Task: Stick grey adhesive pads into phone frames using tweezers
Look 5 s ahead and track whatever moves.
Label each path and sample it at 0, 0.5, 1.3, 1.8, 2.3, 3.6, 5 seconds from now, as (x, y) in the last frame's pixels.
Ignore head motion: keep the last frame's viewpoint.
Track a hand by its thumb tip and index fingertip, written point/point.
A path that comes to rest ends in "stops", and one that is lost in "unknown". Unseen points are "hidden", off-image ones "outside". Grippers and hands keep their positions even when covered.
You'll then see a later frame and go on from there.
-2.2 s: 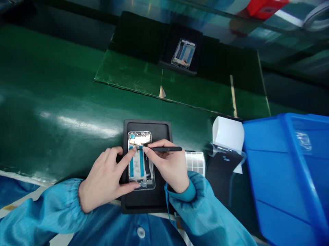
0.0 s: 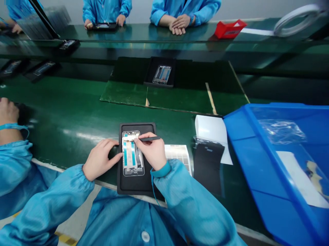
black tweezers: (148, 139) (157, 136) (200, 141) (194, 148) (233, 144) (194, 150) (209, 153)
black tray with phone frame: (137, 159) (136, 159) (77, 132) stops
black tray with phone frame: (161, 72) (161, 72) (161, 72) (161, 72) (140, 105) (130, 159) (130, 159)
left hand: (121, 154)/(119, 147) (120, 149)/(114, 156) (131, 96)/(125, 97) (148, 77)/(143, 79) (119, 93)/(122, 91) (166, 147)/(166, 147) (166, 143)/(169, 142)
right hand: (136, 139)/(139, 140) (141, 133)/(145, 133) (183, 136)/(184, 136) (183, 141)/(183, 140) (213, 132)/(216, 132) (182, 149)/(184, 146) (191, 150)/(194, 148)

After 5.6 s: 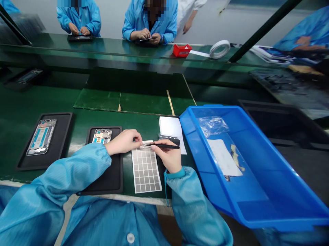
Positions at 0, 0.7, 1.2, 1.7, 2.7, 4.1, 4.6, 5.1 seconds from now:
black tweezers: (163, 146) (164, 146) (167, 146) (155, 143) (123, 141) stops
black tray with phone frame: (101, 160) (101, 160) (101, 160) (101, 158) (112, 162) stops
sheet of grey adhesive pads: (147, 167) (146, 167) (149, 150) stops
grey adhesive pad: (147, 145) (147, 145) (147, 144) (135, 144) (107, 143) stops
left hand: (140, 143)/(141, 145) (142, 142)/(141, 144) (103, 133)/(104, 132) (87, 158)/(94, 142) (101, 160)/(100, 146) stops
right hand: (151, 145)/(155, 143) (151, 145)/(155, 144) (154, 143)/(158, 143) (143, 143)/(148, 142) (112, 142)/(116, 143) stops

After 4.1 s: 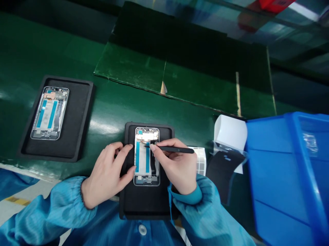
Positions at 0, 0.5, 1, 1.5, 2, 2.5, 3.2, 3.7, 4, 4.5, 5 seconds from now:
left hand: (130, 165)/(130, 145) (130, 165)/(130, 146) (130, 165)/(130, 145) (133, 163)/(135, 145) (135, 162)/(142, 143) (136, 161)/(142, 142) (137, 160)/(143, 143) (135, 169)/(141, 152) (137, 162)/(139, 145) (133, 170)/(138, 155) (133, 171)/(143, 154)

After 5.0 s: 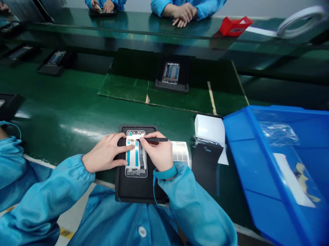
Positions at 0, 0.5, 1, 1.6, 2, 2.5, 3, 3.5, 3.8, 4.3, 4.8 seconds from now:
black tweezers: (154, 139) (156, 138) (215, 141) (202, 147) (211, 147) (216, 142) (205, 148) stops
black tray with phone frame: (138, 164) (137, 163) (79, 130) (75, 127) stops
black tray with phone frame: (173, 74) (173, 74) (173, 74) (177, 73) (150, 87) (126, 155) (129, 152) stops
left hand: (127, 161)/(134, 148) (120, 150)/(115, 155) (82, 109)/(74, 114) (161, 79)/(154, 80) (133, 79)/(130, 78) (143, 126)/(147, 127) (171, 144)/(171, 145) stops
right hand: (141, 138)/(145, 139) (143, 135)/(148, 137) (195, 135)/(197, 137) (196, 140)/(197, 140) (203, 138)/(205, 139) (196, 137)/(199, 135) (190, 146)/(193, 144) stops

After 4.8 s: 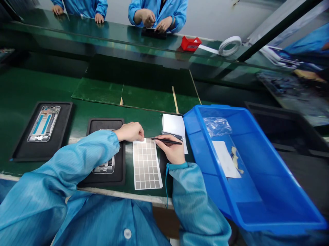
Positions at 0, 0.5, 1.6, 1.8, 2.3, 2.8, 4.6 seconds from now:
black tweezers: (167, 141) (170, 141) (168, 142) (167, 142) (171, 141) (158, 138) (123, 139)
sheet of grey adhesive pads: (147, 164) (147, 164) (149, 162) (149, 162) (147, 151) stops
grey adhesive pad: hidden (150, 140) (147, 143) (147, 144) (150, 141) (136, 141) (108, 142)
left hand: (142, 140)/(142, 139) (142, 140)/(142, 139) (145, 139)/(144, 141) (145, 140)/(145, 143) (131, 132)/(131, 131) (93, 154)/(100, 147) (97, 156)/(102, 151)
right hand: (155, 140)/(158, 138) (159, 140)/(162, 138) (155, 142)/(159, 140) (155, 142)/(159, 140) (159, 140)/(163, 140) (143, 137)/(147, 138) (111, 139)/(115, 140)

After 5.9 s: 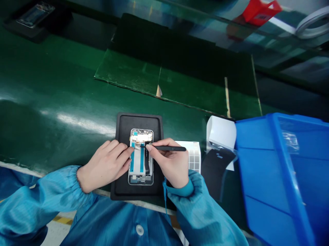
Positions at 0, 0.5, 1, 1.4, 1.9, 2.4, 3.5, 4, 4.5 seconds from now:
left hand: (129, 159)/(133, 149) (130, 159)/(133, 149) (129, 159)/(133, 148) (129, 159)/(133, 148) (129, 159)/(133, 149) (129, 159)/(133, 149) (133, 161)/(137, 143) (133, 160)/(137, 144) (130, 169)/(136, 149)

